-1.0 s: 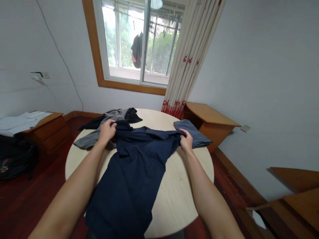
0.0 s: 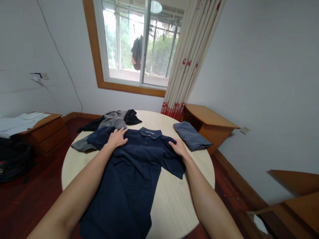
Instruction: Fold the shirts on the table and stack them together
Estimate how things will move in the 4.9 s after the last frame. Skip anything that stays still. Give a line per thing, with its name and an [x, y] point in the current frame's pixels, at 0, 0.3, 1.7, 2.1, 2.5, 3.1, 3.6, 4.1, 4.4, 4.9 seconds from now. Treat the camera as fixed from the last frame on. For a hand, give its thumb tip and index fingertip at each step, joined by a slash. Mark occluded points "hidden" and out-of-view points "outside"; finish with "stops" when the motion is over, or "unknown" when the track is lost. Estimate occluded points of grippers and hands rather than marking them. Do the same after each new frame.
navy blue collared shirt: [131, 173] [131, 173] [133, 172] [139, 166] [149, 138] [152, 133] [145, 140] [142, 142] [143, 141] [146, 139]
left hand: [127, 138]/[127, 129] [125, 133]/[124, 130] [116, 128]/[116, 126] unknown
right hand: [169, 142]/[167, 141] [168, 142]/[167, 142] [183, 134]/[182, 130] [193, 125]/[193, 121] [164, 114]/[167, 108] [166, 145]/[165, 142] [175, 152]/[169, 144] [160, 153]/[156, 152] [157, 160]/[150, 154] [166, 147]/[167, 144]

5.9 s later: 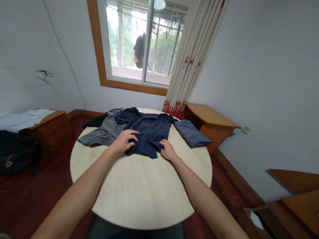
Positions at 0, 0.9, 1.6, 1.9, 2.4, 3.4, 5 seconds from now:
navy blue collared shirt: [148, 133] [148, 134] [147, 133] [147, 134] [149, 132] [145, 146] [142, 156]
left hand: [135, 143]/[137, 143] [136, 148]/[140, 144] [136, 158]/[142, 150] [133, 164]/[143, 151] [134, 139]/[137, 139] unknown
right hand: [162, 149]/[157, 146] [169, 141]/[167, 134] [156, 149]/[155, 140] [159, 146]/[158, 141] [186, 134]/[185, 132] [201, 154]/[198, 152] [182, 119]/[181, 118]

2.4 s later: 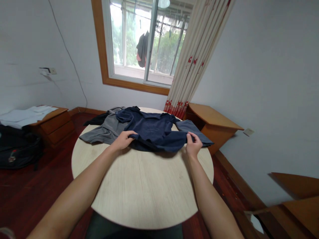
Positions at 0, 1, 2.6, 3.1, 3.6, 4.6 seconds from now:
navy blue collared shirt: [151, 131] [147, 146] [143, 155] [144, 156] [144, 152] [144, 150]
right hand: [188, 134]/[187, 132] [204, 155]/[200, 152] [184, 119]/[183, 118] [181, 127]/[183, 125] [160, 122]/[158, 122] [150, 126]/[151, 123]

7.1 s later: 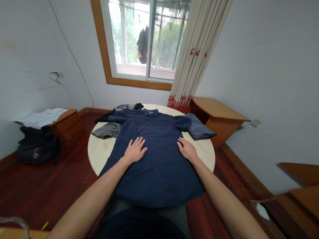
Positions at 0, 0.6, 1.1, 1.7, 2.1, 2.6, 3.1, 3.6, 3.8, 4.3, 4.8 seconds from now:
navy blue collared shirt: [154, 153] [151, 153] [151, 154] [149, 146] [148, 143] [147, 146] stops
left hand: [147, 148]/[145, 141] [151, 135]/[148, 129] [141, 131]/[137, 125] [144, 122]/[142, 119] [144, 118]/[141, 115] [119, 110]/[113, 112] [118, 116]/[113, 117] [123, 105]/[120, 103] [134, 105]/[133, 106] [135, 119]/[131, 115] [137, 116]/[132, 112]
right hand: [178, 143]/[178, 140] [157, 134]/[160, 129] [166, 131]/[169, 126] [158, 122]/[161, 119] [157, 118]/[161, 116] [153, 126]/[155, 122] stops

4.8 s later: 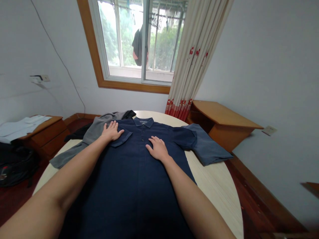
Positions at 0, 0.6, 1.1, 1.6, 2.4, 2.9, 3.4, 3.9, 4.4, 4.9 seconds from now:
navy blue collared shirt: [138, 174] [137, 176] [139, 176] [141, 175] [140, 176] [141, 173] [140, 171] [140, 173] [143, 171] [143, 178]
left hand: [124, 130]/[118, 123] [127, 134]/[122, 128] [126, 136]/[125, 132] [121, 134]/[127, 137] [123, 137]/[124, 141] [130, 142]/[130, 137] [130, 142]/[130, 137] [130, 142]/[130, 136] [136, 139]/[133, 132] [142, 151]/[142, 142]
right hand: [147, 145]/[148, 139] [146, 145]/[148, 139] [174, 131]/[177, 129] [186, 131]/[188, 132] [157, 143]/[160, 139] [162, 135]/[166, 131] [162, 131]/[169, 127] [155, 138]/[161, 134] [157, 136]/[163, 132] [145, 149]/[148, 141]

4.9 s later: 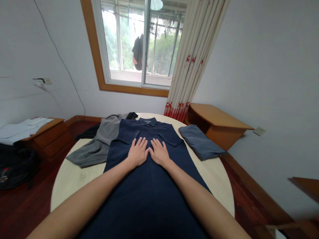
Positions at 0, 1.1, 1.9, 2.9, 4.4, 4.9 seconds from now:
navy blue collared shirt: [149, 173] [147, 180] [162, 181] [163, 181] [159, 161] [158, 158]
left hand: [147, 149]/[147, 141] [108, 181]/[105, 172] [151, 206]/[151, 183] [155, 196]/[154, 190] [152, 169]/[148, 155] [153, 170]/[148, 155]
right hand: [150, 146]/[152, 140] [177, 162]/[177, 156] [177, 161]/[176, 156] [177, 162]/[176, 156] [138, 127]/[140, 124] [129, 133]/[130, 125]

